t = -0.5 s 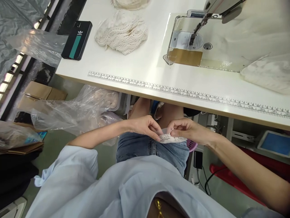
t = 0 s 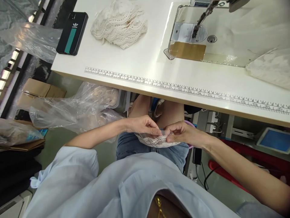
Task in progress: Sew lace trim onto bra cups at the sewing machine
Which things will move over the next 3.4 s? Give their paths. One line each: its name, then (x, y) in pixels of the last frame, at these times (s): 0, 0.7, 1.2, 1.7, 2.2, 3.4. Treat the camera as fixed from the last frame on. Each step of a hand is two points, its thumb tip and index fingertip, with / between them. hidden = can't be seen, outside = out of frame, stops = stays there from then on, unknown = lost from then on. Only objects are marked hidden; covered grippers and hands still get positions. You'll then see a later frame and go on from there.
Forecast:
white lace-trimmed mesh cup piece: (159, 141) (159, 141) (163, 138) (157, 140) (157, 139) (159, 135)
left hand: (162, 136)/(161, 139) (151, 145)/(157, 142) (157, 142)/(161, 139) (157, 143)/(160, 141) (150, 141)/(153, 140) (154, 139)/(154, 138)
right hand: (167, 142)/(165, 140) (173, 141)/(173, 143) (173, 140)/(172, 141) (165, 141)/(165, 142) (167, 141)/(166, 142) (165, 142)/(167, 143)

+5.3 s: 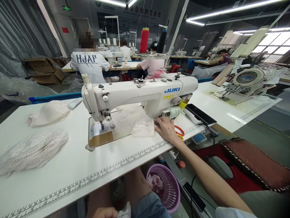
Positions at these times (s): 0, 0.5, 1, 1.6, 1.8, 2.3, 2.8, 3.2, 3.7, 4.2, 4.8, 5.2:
white lace-trimmed mesh cup piece: hidden outside (105, 212) (102, 204) (106, 208) hidden hidden hidden hidden hidden hidden hidden
sheer white lace cup piece: (143, 128) (153, 124) outside (114, 217) outside outside outside outside outside outside outside outside
right hand: (155, 125)/(155, 122) (160, 123)/(162, 123) outside outside/(113, 209) outside outside/(107, 208) (104, 217)/(110, 212) outside outside outside outside outside

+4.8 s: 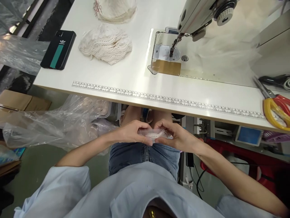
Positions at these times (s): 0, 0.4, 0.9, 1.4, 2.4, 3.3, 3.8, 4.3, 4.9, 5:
left hand: (153, 144)/(151, 136) (155, 141)/(145, 138) (157, 143)/(153, 139) (156, 141)/(151, 141) (157, 143)/(151, 143) (151, 141)/(151, 141) (148, 138)/(151, 140) (152, 142)/(154, 140) (157, 142)/(155, 140) (156, 142)/(154, 140)
right hand: (157, 139)/(157, 132) (157, 141)/(164, 141) (158, 139)/(162, 142) (158, 143)/(161, 142) (158, 143)/(165, 145) (168, 141)/(168, 143) (166, 140)/(172, 141) (164, 137)/(169, 135) (164, 142)/(166, 138) (164, 142)/(165, 138)

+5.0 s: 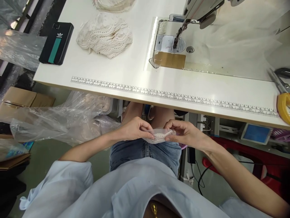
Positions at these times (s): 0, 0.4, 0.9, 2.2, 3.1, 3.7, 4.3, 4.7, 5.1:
left hand: (156, 138)/(155, 137) (160, 141)/(157, 137) (158, 139)/(156, 137) (157, 140)/(155, 138) (156, 137)/(155, 135) (150, 140)/(151, 136) (149, 136)/(152, 136) (153, 138)/(156, 136) (152, 137)/(156, 137)
right hand: (164, 138)/(166, 134) (163, 139)/(165, 135) (161, 140)/(165, 139) (161, 138)/(162, 140) (160, 138)/(160, 138) (166, 137)/(166, 137) (165, 136)/(165, 136) (164, 136)/(165, 137) (164, 137)/(163, 137)

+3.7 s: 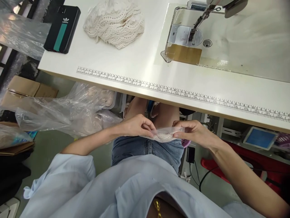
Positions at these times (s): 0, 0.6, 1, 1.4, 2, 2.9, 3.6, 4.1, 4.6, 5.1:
left hand: (155, 138)/(156, 134) (155, 133)/(157, 134) (159, 136)/(161, 134) (158, 135)/(161, 135) (159, 137)/(159, 135) (163, 139)/(160, 136) (161, 141)/(160, 136) (161, 136)/(158, 135) stops
right hand: (172, 136)/(172, 136) (172, 135)/(171, 135) (170, 135)/(171, 136) (170, 135)/(169, 135) (170, 134)/(168, 133) (165, 134)/(166, 137) (164, 136)/(166, 138) stops

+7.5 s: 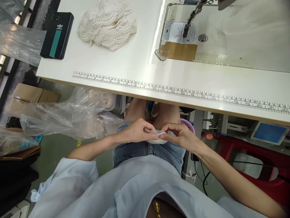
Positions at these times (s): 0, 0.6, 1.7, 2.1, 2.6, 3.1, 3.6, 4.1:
sheer white lace cup piece: (158, 136) (159, 138) (158, 140) (159, 141) (160, 142) (159, 137) stops
right hand: (159, 136)/(160, 137) (163, 138)/(161, 137) (160, 139)/(163, 141) (159, 138)/(163, 143) (163, 143)/(164, 142) (163, 140)/(165, 143) (163, 139)/(164, 142) (163, 143)/(164, 139)

